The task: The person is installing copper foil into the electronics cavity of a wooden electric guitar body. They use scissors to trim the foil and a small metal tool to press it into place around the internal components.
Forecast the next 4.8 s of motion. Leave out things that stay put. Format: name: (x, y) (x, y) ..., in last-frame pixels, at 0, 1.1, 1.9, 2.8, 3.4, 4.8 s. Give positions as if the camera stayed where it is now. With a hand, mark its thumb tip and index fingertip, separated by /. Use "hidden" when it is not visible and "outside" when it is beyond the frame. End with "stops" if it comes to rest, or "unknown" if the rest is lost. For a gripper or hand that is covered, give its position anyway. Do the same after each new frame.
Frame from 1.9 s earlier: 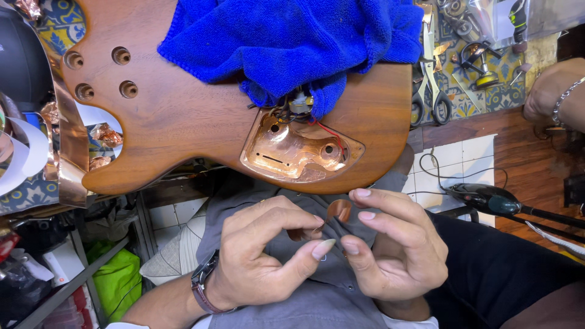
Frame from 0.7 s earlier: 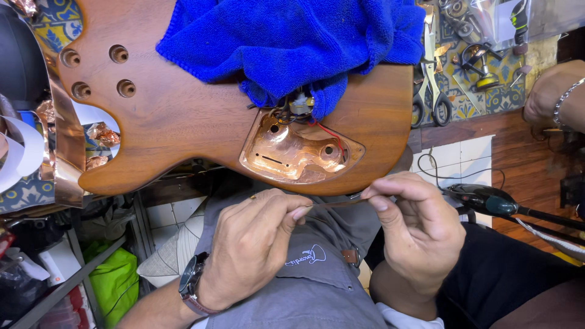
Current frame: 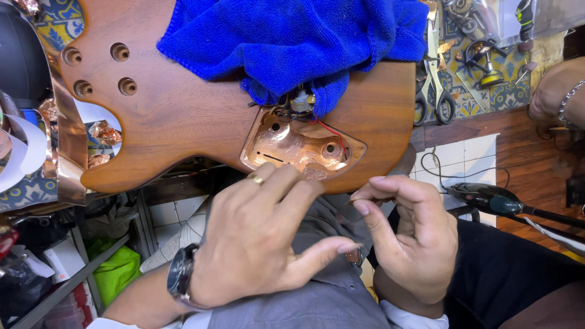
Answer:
small copper foil strip: (349, 212) (347, 174) (347, 162) (341, 164) stops
left hand: (359, 248)/(325, 188) (352, 161)/(338, 150) (345, 159)/(339, 160) (322, 176)/(305, 180) (318, 177)/(303, 172) (316, 172)/(305, 174)
right hand: (361, 204)/(382, 182) (385, 169)/(388, 168) (371, 145)/(373, 150) (369, 136)/(371, 141) (363, 139)/(368, 140) (365, 143)/(371, 140)

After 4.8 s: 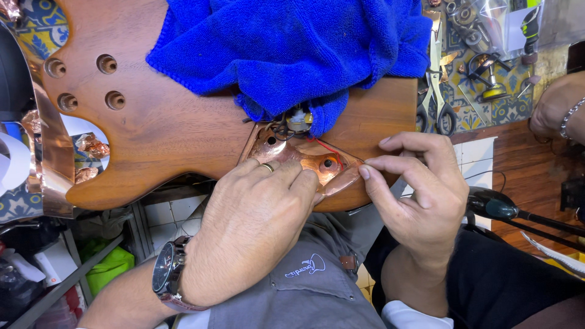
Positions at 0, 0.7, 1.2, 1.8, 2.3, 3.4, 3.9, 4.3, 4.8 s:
small copper foil strip: (340, 181) (344, 180) (353, 175) (355, 174) (355, 175) (353, 176) (353, 175) (361, 167) (349, 174)
left hand: (314, 190)/(303, 192) (344, 180)/(319, 175) (346, 171)/(335, 176) (352, 168)/(337, 177) (350, 169)/(339, 177) (346, 171)/(350, 162) (347, 164)/(345, 162) (361, 208)/(358, 180) (381, 218)/(358, 169)
right hand: (365, 161)/(372, 159) (365, 159)/(370, 160) (379, 161)/(383, 150) (404, 166)/(375, 160) (404, 165)/(377, 162) (361, 209)/(367, 162) (353, 200)/(363, 160) (430, 210)/(422, 175) (406, 210)/(401, 184)

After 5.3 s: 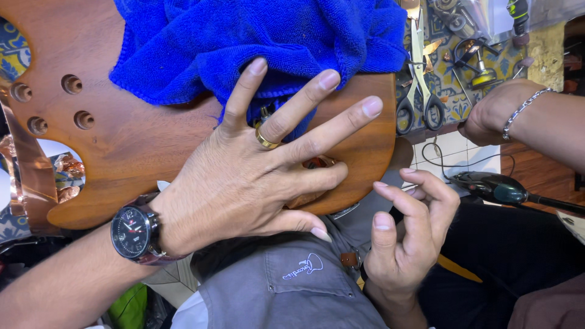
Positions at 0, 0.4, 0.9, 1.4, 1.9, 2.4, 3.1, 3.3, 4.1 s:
small copper foil strip: (315, 193) (317, 191) (319, 182) (316, 184) (318, 183) (319, 182) (313, 182) (312, 188) (306, 194)
left hand: (340, 240)/(331, 170) (310, 248)/(340, 171) (289, 215)/(292, 224) (271, 204)/(272, 217) (285, 230)/(290, 219) (273, 216)/(293, 214) (279, 214)/(291, 212) (281, 214)/(294, 211) (283, 215)/(295, 212)
right hand: (385, 215)/(379, 184) (384, 220)/(376, 186) (389, 206)/(386, 184) (386, 206)/(384, 189) (369, 205)/(367, 187) (370, 168)/(345, 165) (355, 259)/(309, 157) (340, 283)/(329, 176) (307, 290)/(299, 187)

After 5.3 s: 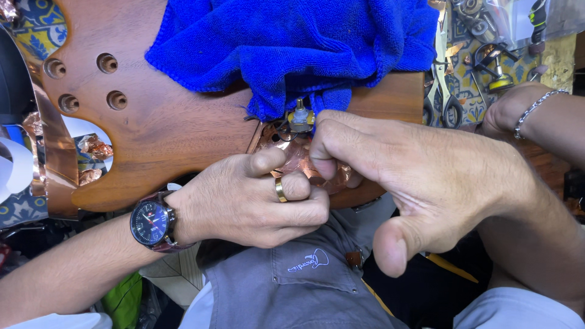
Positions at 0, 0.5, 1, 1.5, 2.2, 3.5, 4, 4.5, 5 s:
small copper foil strip: (337, 184) (335, 184) (334, 185) (331, 184) (327, 185) hidden hidden (350, 176) (354, 169)
left hand: (310, 208)/(314, 207) (305, 207)/(312, 210) (297, 205)/(305, 209) (289, 212)/(304, 209) (302, 208)/(305, 214) (282, 200)/(286, 196) (288, 209)/(289, 201) (349, 207)/(327, 193) (391, 221)/(353, 163)
right hand: (399, 255)/(332, 182) (371, 263)/(324, 185) (379, 260)/(323, 183) (405, 221)/(341, 182) (366, 236)/(322, 187) (384, 276)/(319, 202) (380, 310)/(323, 205) outside/(479, 174) (533, 229)/(443, 175)

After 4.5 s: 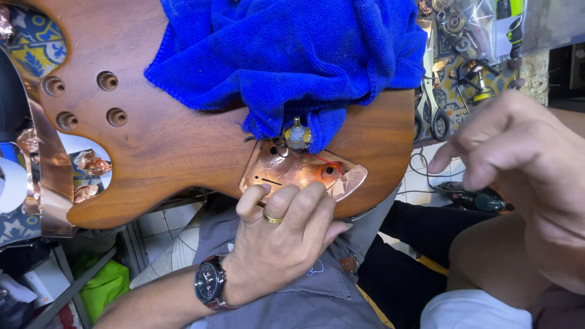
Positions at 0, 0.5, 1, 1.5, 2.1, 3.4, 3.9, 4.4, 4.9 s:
small copper foil strip: (346, 185) (349, 179) (347, 182) (346, 185) (322, 196) hidden hidden (330, 195) (344, 182)
left hand: (347, 215)/(325, 202) (387, 228)/(349, 173) (373, 218)/(351, 176) (324, 205)/(355, 187) (308, 235)/(355, 169) (345, 231)/(405, 158) (376, 252)/(364, 162) (318, 213)/(392, 158) (309, 223)/(332, 182)
right hand: outside/(470, 183) (521, 234)/(435, 183) (470, 208)/(424, 177) (458, 212)/(418, 184) (422, 179)/(411, 150) (413, 182)/(415, 142) (415, 177)/(412, 134) (410, 187)/(412, 137) (418, 187)/(411, 138)

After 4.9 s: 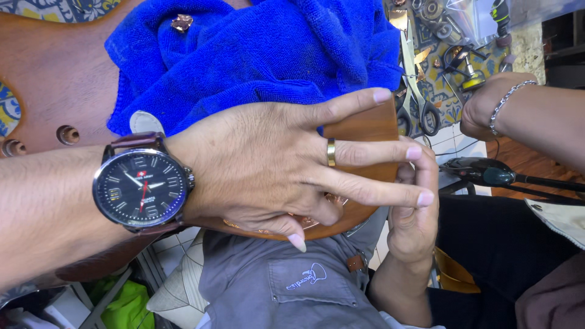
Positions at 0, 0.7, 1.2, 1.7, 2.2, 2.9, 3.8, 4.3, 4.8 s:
small copper foil strip: (335, 199) (337, 199) (337, 198) (330, 205) (321, 208) (320, 206) (323, 202) stops
left hand: (302, 252)/(322, 203) (286, 258)/(338, 224) (256, 286)/(349, 235) (307, 323)/(329, 235) (295, 280)/(292, 230) (287, 277)/(287, 241) (308, 234)/(300, 224) (309, 238)/(299, 224) (309, 238)/(298, 226)
right hand: (410, 202)/(401, 142) (420, 209)/(405, 137) (414, 212)/(403, 139) (368, 281)/(355, 205) (327, 287)/(297, 224) (327, 287)/(300, 225) (320, 286)/(302, 223) (330, 278)/(312, 212) (345, 279)/(319, 221)

